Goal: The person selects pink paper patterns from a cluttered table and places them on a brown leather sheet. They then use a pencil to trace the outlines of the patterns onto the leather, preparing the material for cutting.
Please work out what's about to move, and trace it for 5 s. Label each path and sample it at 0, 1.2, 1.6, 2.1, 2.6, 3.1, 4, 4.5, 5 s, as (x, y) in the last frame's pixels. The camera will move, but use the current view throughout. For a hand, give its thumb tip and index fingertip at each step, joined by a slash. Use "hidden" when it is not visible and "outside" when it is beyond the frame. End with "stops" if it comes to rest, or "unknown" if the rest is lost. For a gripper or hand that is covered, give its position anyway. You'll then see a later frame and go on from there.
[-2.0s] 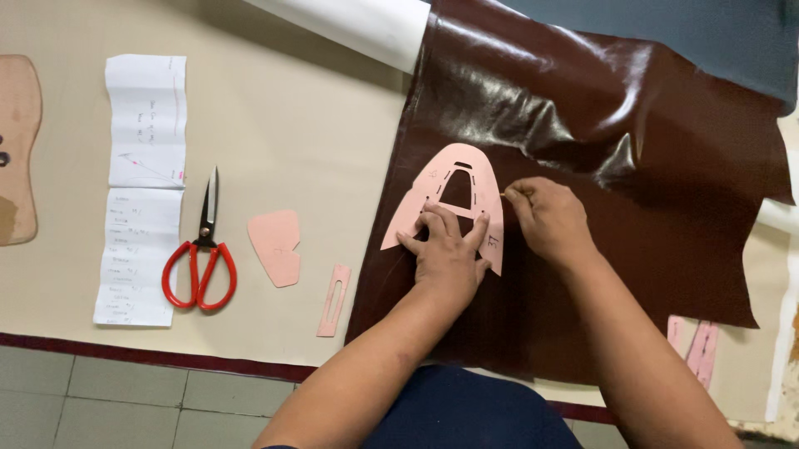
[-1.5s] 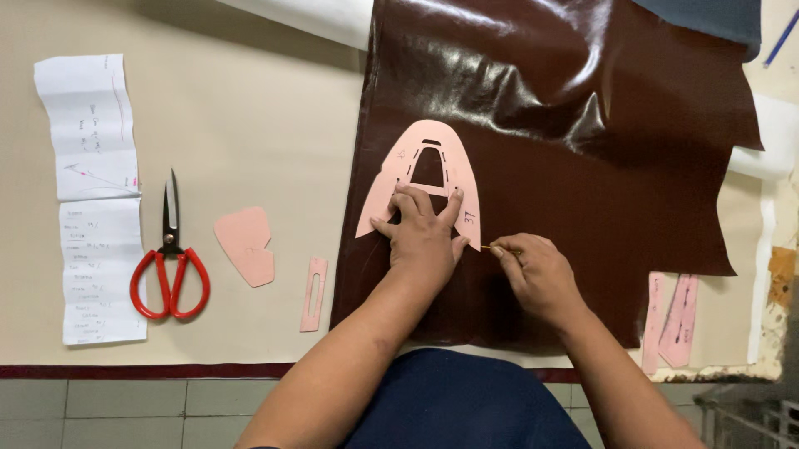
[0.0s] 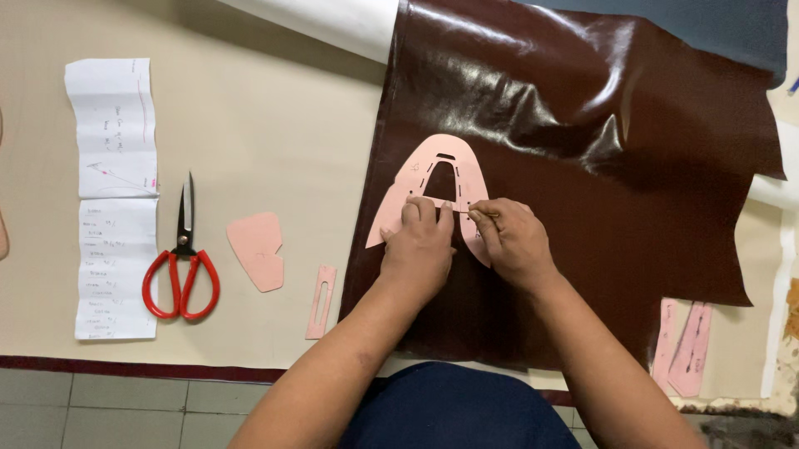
thin gold tracing pencil: (482, 212) (482, 208) (474, 202) (466, 159) (446, 179) (450, 198) (433, 203) (401, 241) (435, 204)
left hand: (452, 254)/(446, 204) (442, 250)/(452, 210) (442, 250)/(454, 207) (444, 249)/(457, 207) (446, 252)/(451, 211) (423, 238)/(424, 211) (395, 212)/(403, 208) (398, 206)/(406, 203) (399, 209)/(408, 202)
right hand: (473, 215)/(474, 212) (472, 209)/(473, 205) (466, 201)/(471, 200) (460, 154)/(468, 153) (443, 182)/(445, 178) (448, 201)/(450, 196) (430, 207)/(430, 200) (402, 251)/(401, 242) (431, 215)/(433, 211)

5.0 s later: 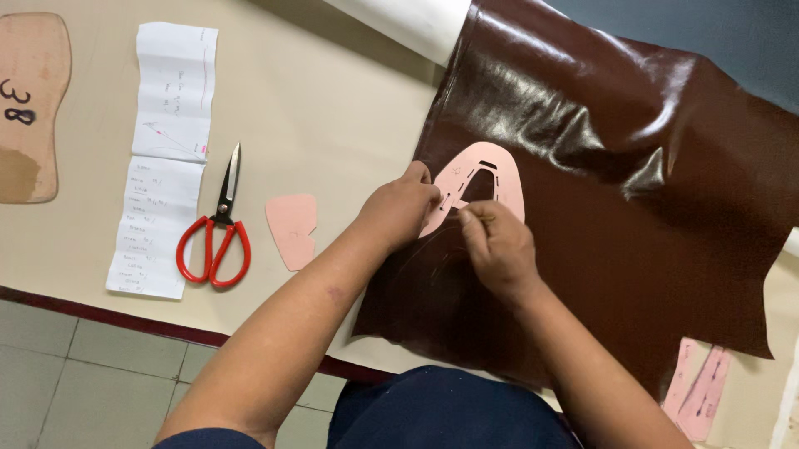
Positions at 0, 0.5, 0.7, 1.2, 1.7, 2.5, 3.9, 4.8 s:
thin gold tracing pencil: (464, 210) (456, 209) (455, 209) (463, 193) (469, 181) (480, 169) (508, 168) (507, 195)
left hand: (427, 210)/(436, 204) (427, 212)/(433, 207) (424, 211)/(431, 207) (435, 210)/(437, 200) (432, 216)/(436, 210) (444, 210)/(452, 200) (451, 215)/(493, 208) (448, 218)/(484, 208)
right hand: (460, 220)/(461, 216) (456, 214)/(458, 208) (458, 211)/(458, 206) (463, 193)/(466, 191) (468, 188)/(472, 185) (480, 170)/(484, 166) (504, 167)/(507, 165) (506, 194)/(508, 190)

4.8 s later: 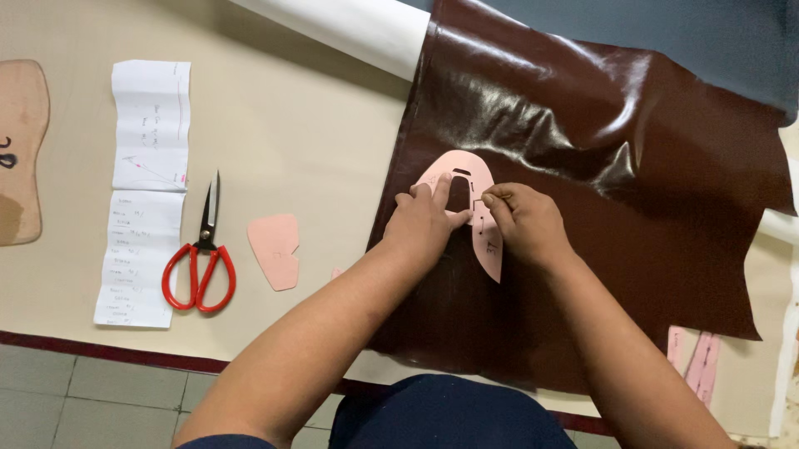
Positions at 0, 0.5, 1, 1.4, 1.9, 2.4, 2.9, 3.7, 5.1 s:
large pink A-shaped paper pattern: (458, 216) (458, 216) (458, 216) (458, 216) (450, 215) (383, 255) (386, 257) (388, 256) (379, 250)
thin gold tracing pencil: (488, 198) (495, 213) (495, 218) (493, 232) (527, 240) (506, 227) (491, 162) (492, 167) (493, 243)
left hand: (433, 226)/(468, 213) (430, 224)/(467, 214) (431, 224)/(468, 216) (430, 223)/(466, 216) (407, 222)/(426, 183) (348, 248)/(333, 226) (347, 257)/(335, 240) (348, 259)/(334, 242) (333, 249)/(336, 235)
right hand: (486, 197)/(489, 193) (500, 210)/(501, 210) (494, 219)/(496, 217) (493, 232)/(493, 228) (519, 243)/(505, 240) (494, 236)/(477, 240) (481, 162)/(479, 157) (478, 164)/(481, 165) (474, 236)/(480, 237)

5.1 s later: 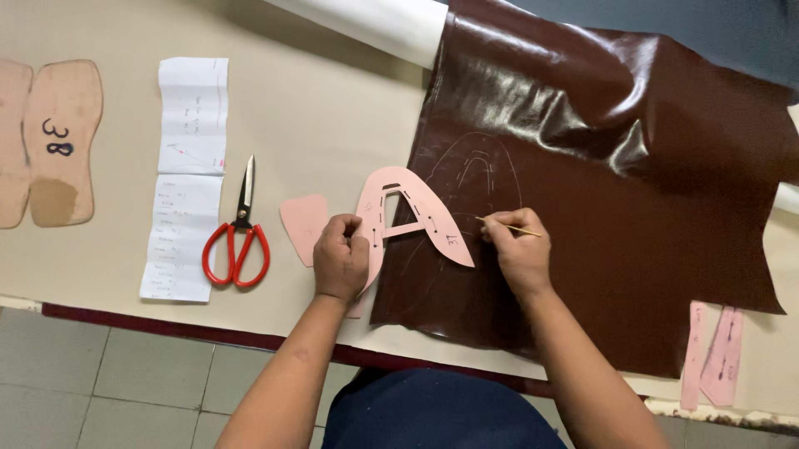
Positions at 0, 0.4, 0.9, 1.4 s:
large pink A-shaped paper pattern: (402, 229) (363, 146) stops
thin gold tracing pencil: (509, 227) (553, 258) hidden hidden
small pink notched paper pattern: (303, 226) (308, 234) (314, 244) (487, 340)
left hand: (356, 235)/(358, 223) (329, 197)/(311, 171) (311, 220)/(293, 188) (477, 303)/(479, 289)
right hand: (490, 221)/(496, 222) (542, 246)/(541, 249) (533, 295)/(521, 285) (483, 323)/(477, 314)

